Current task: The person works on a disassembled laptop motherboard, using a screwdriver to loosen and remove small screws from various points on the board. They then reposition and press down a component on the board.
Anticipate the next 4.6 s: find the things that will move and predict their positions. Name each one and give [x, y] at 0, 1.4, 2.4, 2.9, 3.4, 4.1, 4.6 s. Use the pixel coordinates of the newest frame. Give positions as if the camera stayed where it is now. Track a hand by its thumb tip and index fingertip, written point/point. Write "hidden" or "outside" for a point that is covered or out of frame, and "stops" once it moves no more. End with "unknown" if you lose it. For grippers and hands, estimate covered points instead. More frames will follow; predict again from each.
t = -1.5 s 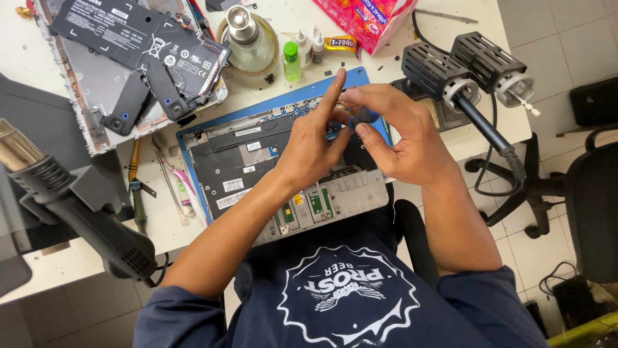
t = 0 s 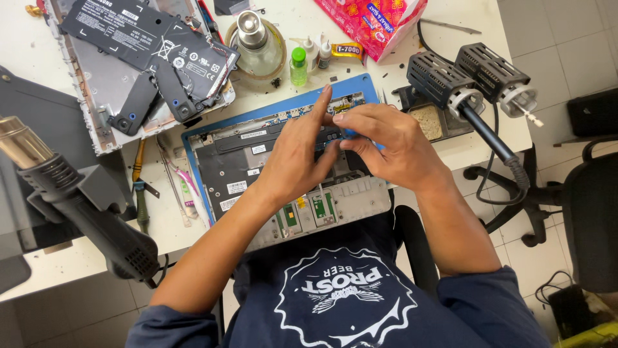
blue and black screwdriver: [350, 130] [364, 107] [376, 116] [375, 96] [373, 96] [367, 102] [383, 100]
left hand: [336, 142]/[329, 87] [275, 164]/[266, 145] [297, 153]/[300, 133] [313, 136]/[310, 108] [308, 128]/[315, 115] [296, 121]/[303, 130] [291, 116]/[300, 121]
right hand: [340, 140]/[334, 121] [371, 99]/[388, 74] [383, 113]/[408, 92] [385, 92]/[406, 69] [382, 95]/[406, 67] [376, 103]/[399, 73] [393, 102]/[422, 77]

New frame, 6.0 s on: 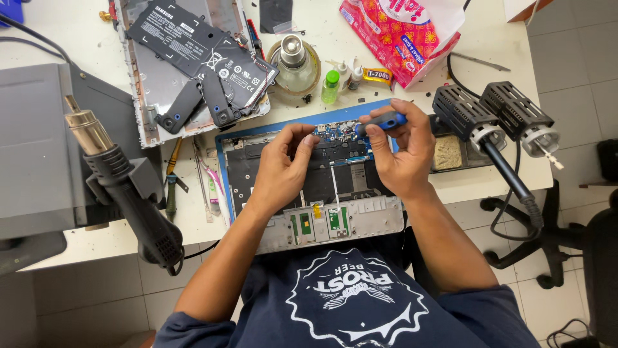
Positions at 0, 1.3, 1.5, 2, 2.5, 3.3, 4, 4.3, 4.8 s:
blue and black screwdriver: [379, 123] [341, 120] [338, 127] [334, 120] [345, 113] [345, 116] [351, 109] [424, 102] [418, 112]
left hand: [310, 137]/[315, 129] [342, 131]/[333, 132] [340, 134]/[330, 133] [337, 131]/[337, 134] [340, 127]/[337, 135] [337, 130]/[336, 135] [325, 139]/[330, 124] [371, 155]/[372, 139] [385, 159]/[378, 134]
right hand: [370, 127]/[393, 101] [335, 129]/[329, 104] [343, 130]/[318, 119] [330, 128]/[314, 111] [327, 129]/[338, 104] [329, 128]/[321, 100] [344, 113]/[333, 95] [415, 100]/[424, 76] [411, 109]/[417, 88]

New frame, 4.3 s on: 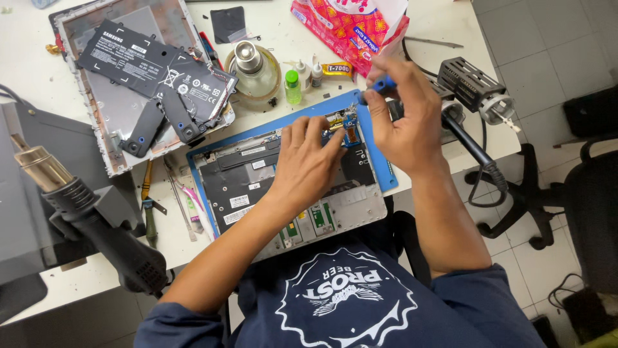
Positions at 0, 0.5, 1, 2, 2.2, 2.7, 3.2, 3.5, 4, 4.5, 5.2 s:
blue and black screwdriver: [379, 89] [377, 100] [376, 96] [408, 119] [415, 121] [414, 124] [414, 126] [402, 116] [395, 109] [380, 112] [385, 116]
left hand: [342, 149]/[340, 132] [357, 150]/[347, 128] [353, 149]/[348, 126] [347, 153]/[341, 107] [346, 153]/[339, 122] [349, 151]/[347, 126] [347, 151]/[345, 125] [342, 148]/[338, 118] [341, 145]/[324, 114] [320, 120]/[325, 115] [310, 116]/[315, 123]
right hand: [370, 88]/[373, 64] [369, 97]/[371, 77] [374, 92]/[378, 71] [409, 122]/[445, 98] [415, 126]/[457, 102] [416, 129]/[446, 107] [415, 129]/[439, 109] [405, 119]/[430, 93] [404, 110]/[435, 79] [388, 113]/[414, 81] [393, 119]/[422, 88]

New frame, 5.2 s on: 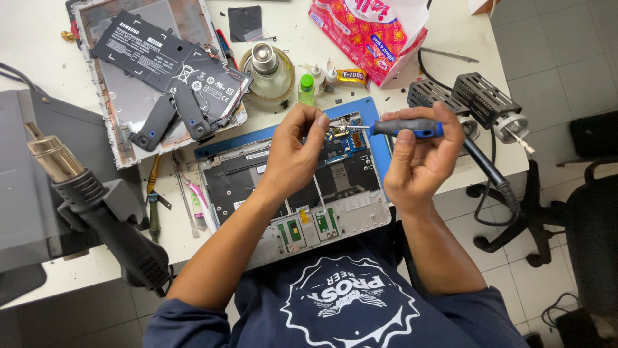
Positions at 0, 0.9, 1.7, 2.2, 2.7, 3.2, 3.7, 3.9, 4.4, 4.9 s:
blue and black screwdriver: [399, 128] [402, 132] [405, 137] [405, 138] [401, 135] [403, 133] [391, 115] [391, 115] [383, 109] [377, 111]
left hand: [322, 121]/[326, 129] [318, 119]/[326, 131] [323, 120]/[333, 133] [323, 120]/[331, 133] [318, 117]/[325, 130] [318, 117]/[330, 129] [335, 149]/[337, 149] [338, 151]/[337, 151] stops
right hand: [406, 132]/[439, 102] [408, 137]/[439, 111] [410, 144]/[448, 118] [408, 143]/[445, 118] [400, 136]/[442, 114] [401, 136]/[448, 108] [386, 114]/[393, 94] [388, 113]/[397, 92] [371, 109]/[378, 89] [368, 119]/[370, 89]

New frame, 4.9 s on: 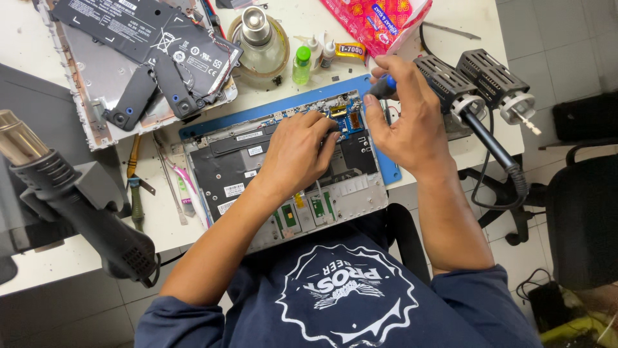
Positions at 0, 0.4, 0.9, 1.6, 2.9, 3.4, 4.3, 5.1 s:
blue and black screwdriver: [382, 88] [383, 87] [390, 85] [409, 85] [408, 95] [408, 96] [410, 102] [407, 113]
left hand: [338, 134]/[333, 131] [337, 134]/[333, 130] [336, 135]/[332, 131] [335, 129]/[330, 130] [330, 120]/[335, 117] [329, 117]/[334, 117] [331, 115]/[333, 119] [319, 105]/[326, 120]
right hand: [372, 96]/[376, 63] [365, 92]/[379, 58] [372, 91]/[392, 55] [404, 83]/[432, 40] [407, 103]/[435, 60] [408, 105]/[435, 68] [408, 110]/[435, 82] [406, 119]/[437, 93]

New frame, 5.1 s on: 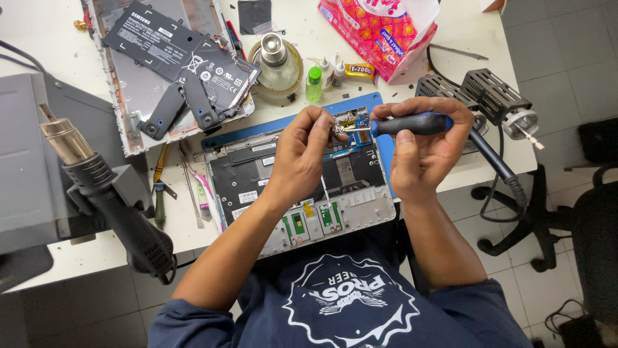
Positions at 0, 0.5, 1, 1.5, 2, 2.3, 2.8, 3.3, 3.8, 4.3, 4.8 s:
blue and black screwdriver: [406, 125] [426, 123] [410, 113] [385, 106] [354, 104] [346, 105] [356, 105] [360, 114] [384, 113] [396, 106] [395, 105]
left hand: [326, 118]/[332, 131] [324, 120]/[325, 129] [295, 122]/[295, 133] [271, 131]/[268, 135] [263, 136]/[274, 141] [264, 137]/[273, 143] [273, 133]/[283, 140] [277, 128]/[287, 132] [270, 123]/[294, 120] [337, 167]/[334, 152] [342, 170]/[337, 149]
right hand: [405, 131]/[432, 107] [427, 129]/[462, 104] [412, 119]/[447, 83] [387, 111]/[415, 74] [354, 108]/[377, 64] [348, 108]/[368, 64] [357, 109]/[380, 69] [357, 120]/[396, 80] [380, 116]/[432, 74] [390, 107]/[404, 78] [389, 105]/[404, 77]

